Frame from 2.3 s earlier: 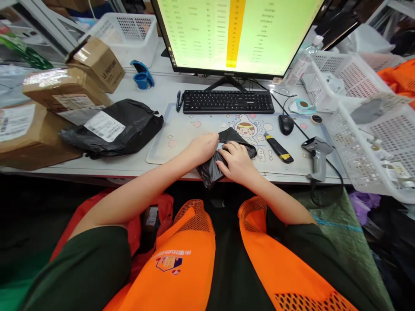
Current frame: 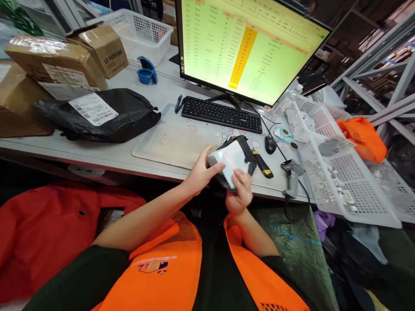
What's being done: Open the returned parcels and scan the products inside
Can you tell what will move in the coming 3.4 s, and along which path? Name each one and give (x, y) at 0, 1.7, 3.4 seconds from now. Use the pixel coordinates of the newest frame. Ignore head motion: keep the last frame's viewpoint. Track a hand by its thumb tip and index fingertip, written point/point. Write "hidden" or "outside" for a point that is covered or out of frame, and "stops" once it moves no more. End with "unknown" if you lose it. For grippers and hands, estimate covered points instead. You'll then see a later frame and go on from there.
small black plastic mailer bag: (243, 155) (216, 158) (222, 149)
pale blue product box: (230, 162) (207, 182) (219, 180)
grey barcode scanner: (292, 175) (301, 173) (290, 167)
left hand: (219, 160)/(213, 144) (180, 188)/(185, 181) (189, 184)/(200, 169)
right hand: (226, 186)/(225, 174) (289, 175)/(293, 173) (284, 169)/(286, 169)

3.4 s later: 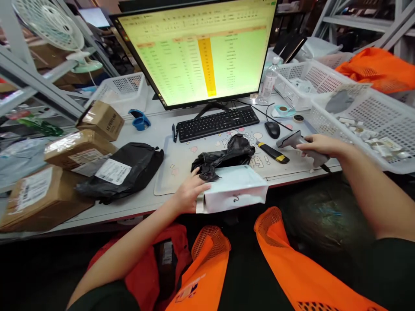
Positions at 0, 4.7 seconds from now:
black mailer bag with white label: (122, 172) (175, 176)
left hand: (208, 203)/(212, 187) (150, 172)/(155, 154)
right hand: (295, 149)/(299, 147) (192, 167)/(188, 146)

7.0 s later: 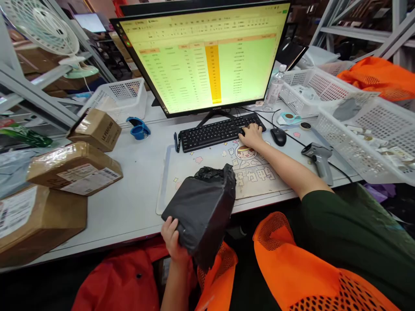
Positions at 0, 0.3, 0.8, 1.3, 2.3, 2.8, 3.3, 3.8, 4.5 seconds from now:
black mailer bag with white label: hidden (215, 195) (225, 193) (231, 183) (224, 180) (219, 193) (213, 179) (224, 183) (226, 185)
pale blue product box with red edge: hidden hidden hidden hidden hidden (219, 188) (210, 195) (206, 199) (218, 197)
grey barcode scanner: (320, 160) (320, 160) (320, 160) (320, 160) (320, 160) (320, 160) (320, 160) (320, 160) (286, 173)
black and yellow utility knife: hidden hidden (287, 178) (259, 200) (281, 170) stops
right hand: (240, 133)/(243, 128) (264, 152)/(267, 146) (291, 187)/(285, 175) (268, 211)/(262, 197) (240, 201)/(238, 192) (270, 208)/(275, 214) (244, 201)/(231, 188) (284, 179)/(282, 167) (291, 187)/(280, 179)

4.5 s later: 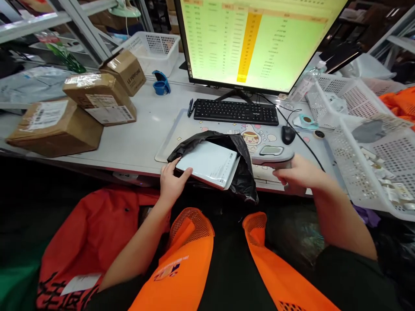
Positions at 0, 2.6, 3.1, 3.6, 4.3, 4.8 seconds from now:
grey barcode scanner: (276, 159) (305, 159) (305, 159) (305, 159) (305, 159) (302, 169)
taped brown cardboard parcel: (101, 98) (101, 98) (105, 99) (117, 106) hidden hidden
left hand: (189, 167)/(180, 158) (101, 111)/(90, 104) (101, 82)/(81, 79) (114, 106)/(96, 81) unknown

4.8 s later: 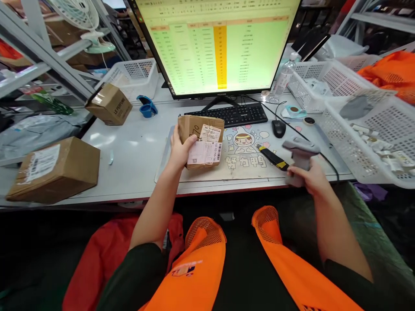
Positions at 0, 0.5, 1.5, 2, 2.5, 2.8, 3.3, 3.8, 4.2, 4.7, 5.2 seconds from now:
grey barcode scanner: (300, 160) (285, 170) (315, 153) stops
black and yellow utility knife: (272, 157) (272, 157) (272, 157) (266, 155) (224, 179) (221, 179) (205, 175) (263, 146) (243, 170) (210, 174) (244, 139)
taped brown cardboard parcel: hidden (192, 151) (190, 153) (165, 170) (183, 167) (191, 154) (189, 154) (187, 162) (181, 168) (176, 165) (177, 166)
right hand: (287, 166)/(291, 165) (284, 173)/(286, 166) (240, 120)/(244, 118) (270, 161)/(276, 155) (239, 181)/(233, 170) (232, 180)/(226, 170) (216, 179)/(214, 172) (268, 149)/(270, 143) (250, 176)/(246, 166) (218, 181)/(213, 171) (248, 143)/(246, 135)

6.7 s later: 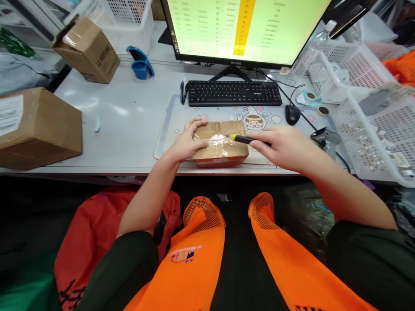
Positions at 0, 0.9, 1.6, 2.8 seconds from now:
black and yellow utility knife: (245, 139) (278, 131) (279, 137) (279, 137)
left hand: (206, 143)/(206, 123) (205, 141)/(202, 121) (243, 133)/(235, 127) (212, 111)/(215, 118)
right hand: (253, 144)/(246, 140) (268, 131)/(289, 140) (239, 142)/(239, 137) (250, 148)/(255, 160)

